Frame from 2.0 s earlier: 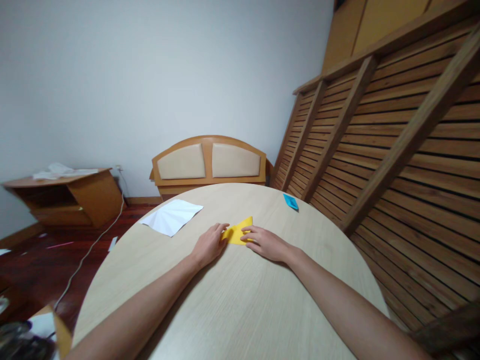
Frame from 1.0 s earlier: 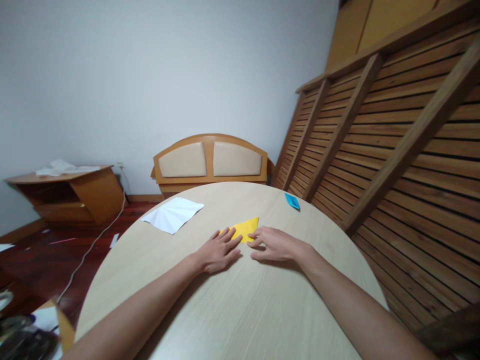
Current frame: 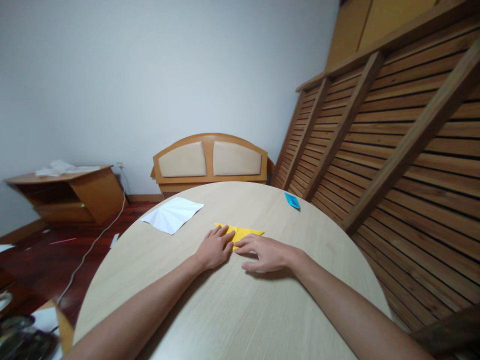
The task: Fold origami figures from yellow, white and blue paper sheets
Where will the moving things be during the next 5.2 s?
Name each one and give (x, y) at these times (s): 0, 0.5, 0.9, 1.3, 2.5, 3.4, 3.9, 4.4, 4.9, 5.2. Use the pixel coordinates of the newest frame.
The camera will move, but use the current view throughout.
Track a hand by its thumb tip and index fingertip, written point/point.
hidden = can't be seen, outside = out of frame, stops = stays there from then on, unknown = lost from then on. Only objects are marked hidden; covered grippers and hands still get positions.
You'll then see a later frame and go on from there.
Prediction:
yellow origami paper: (239, 235) (237, 241) (240, 252) (243, 249) (240, 237) stops
left hand: (233, 242)/(235, 232) (233, 250)/(233, 231) (234, 251)/(234, 231) (236, 245)/(239, 246) (237, 247)/(237, 233) (236, 249)/(234, 243) (235, 243)/(232, 245) (235, 241)/(233, 244) (236, 242)/(235, 240) (230, 241)/(235, 233)
right hand: (243, 268)/(234, 258) (250, 245)/(245, 243) (248, 258)/(238, 249) (245, 253)/(241, 242) (248, 247)/(248, 237) (247, 240)/(252, 240) (246, 242)/(250, 242) (247, 241)/(246, 241) (250, 235)/(248, 237) (251, 231)/(248, 232)

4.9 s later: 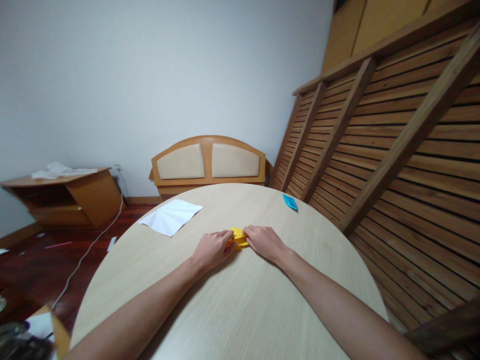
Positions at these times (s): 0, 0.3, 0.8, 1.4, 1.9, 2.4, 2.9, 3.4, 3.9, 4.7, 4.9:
left hand: (234, 243)/(234, 241) (229, 242)/(233, 234) (232, 240)/(235, 229) (231, 240)/(234, 225) (228, 246)/(242, 234) (242, 260)/(247, 241) (235, 248)/(240, 245) (233, 248)/(236, 233) stops
right hand: (248, 236)/(246, 238) (249, 232)/(246, 233) (249, 229)/(246, 227) (248, 226)/(247, 222) (252, 233)/(248, 226) (252, 236)/(247, 234) (244, 248)/(241, 242) (235, 254)/(232, 236) (231, 252)/(233, 232) (241, 253)/(240, 232) (247, 254)/(244, 232)

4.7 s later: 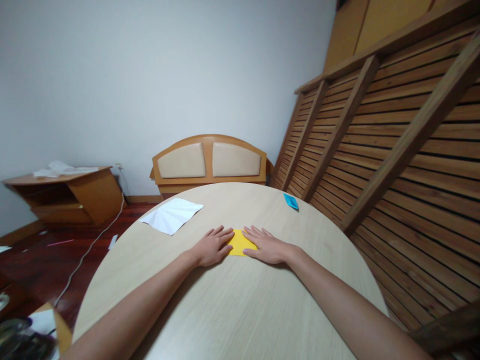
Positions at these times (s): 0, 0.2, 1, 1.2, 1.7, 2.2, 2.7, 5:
left hand: (232, 247)/(236, 233) (232, 246)/(236, 233) (232, 245)/(238, 234) (230, 244)/(235, 234) (230, 245)/(234, 234) (227, 242)/(233, 242) (233, 242)/(233, 242) (235, 250)/(237, 240)
right hand: (243, 252)/(241, 231) (248, 253)/(245, 231) (243, 249)/(236, 236) (247, 244)/(239, 237) (243, 250)/(239, 243) (243, 245)/(242, 246) (247, 241)/(248, 244) (255, 248)/(248, 244)

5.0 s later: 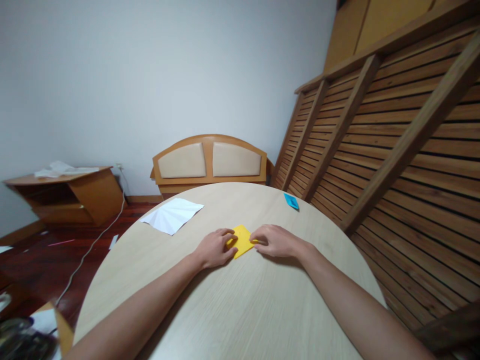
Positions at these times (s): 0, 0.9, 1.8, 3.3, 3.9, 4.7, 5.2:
yellow origami paper: (240, 241) (241, 241) (244, 245) stops
left hand: (236, 249)/(238, 240) (237, 255)/(242, 238) (240, 261)/(245, 241) (240, 257)/(254, 242) (237, 258)/(249, 245) (242, 255)/(249, 245) (240, 262)/(246, 239)
right hand: (257, 248)/(249, 243) (255, 237)/(252, 238) (252, 240)/(246, 234) (240, 262)/(237, 229) (252, 238)/(251, 220) (251, 237)/(252, 223) (244, 259)/(243, 227)

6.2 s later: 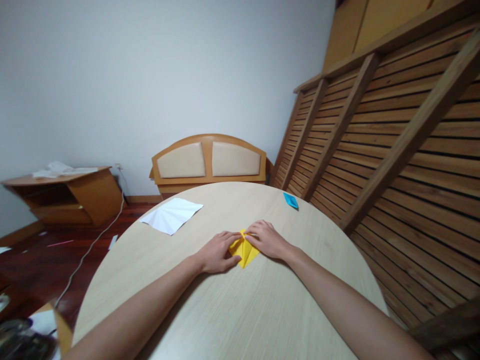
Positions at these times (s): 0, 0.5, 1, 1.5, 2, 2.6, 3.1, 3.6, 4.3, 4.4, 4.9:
left hand: (240, 259)/(246, 239) (241, 258)/(245, 234) (238, 243)/(239, 230) (235, 243)/(239, 235) (235, 243)/(233, 246) (232, 243)/(231, 243) (228, 237)/(228, 235) (224, 240)/(227, 231) (232, 235)/(229, 236) (234, 234)/(230, 236) (232, 233)/(233, 232)
right hand: (245, 236)/(244, 236) (245, 238)/(247, 239) (248, 240)/(247, 239) (255, 246)/(247, 244) (254, 244)/(250, 243) (256, 240)/(253, 239) (249, 236)/(250, 235) (247, 236)/(248, 234) stops

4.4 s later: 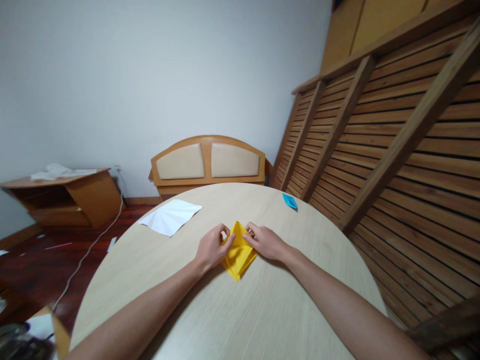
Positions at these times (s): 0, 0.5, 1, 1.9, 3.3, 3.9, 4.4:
yellow origami paper: (238, 251) (241, 251) (243, 255) (243, 258) (241, 248) (238, 242) (238, 240)
left hand: (233, 235)/(229, 237) (231, 234)/(232, 233) (233, 235)/(234, 238) (229, 237)/(228, 231) (232, 244)/(235, 233) (232, 243)/(237, 232) (229, 243)/(233, 232)
right hand: (244, 236)/(245, 237) (246, 234)/(247, 235) (245, 235)/(247, 235) (241, 244)/(243, 241) (239, 257)/(235, 247) (242, 248)/(233, 239) unknown

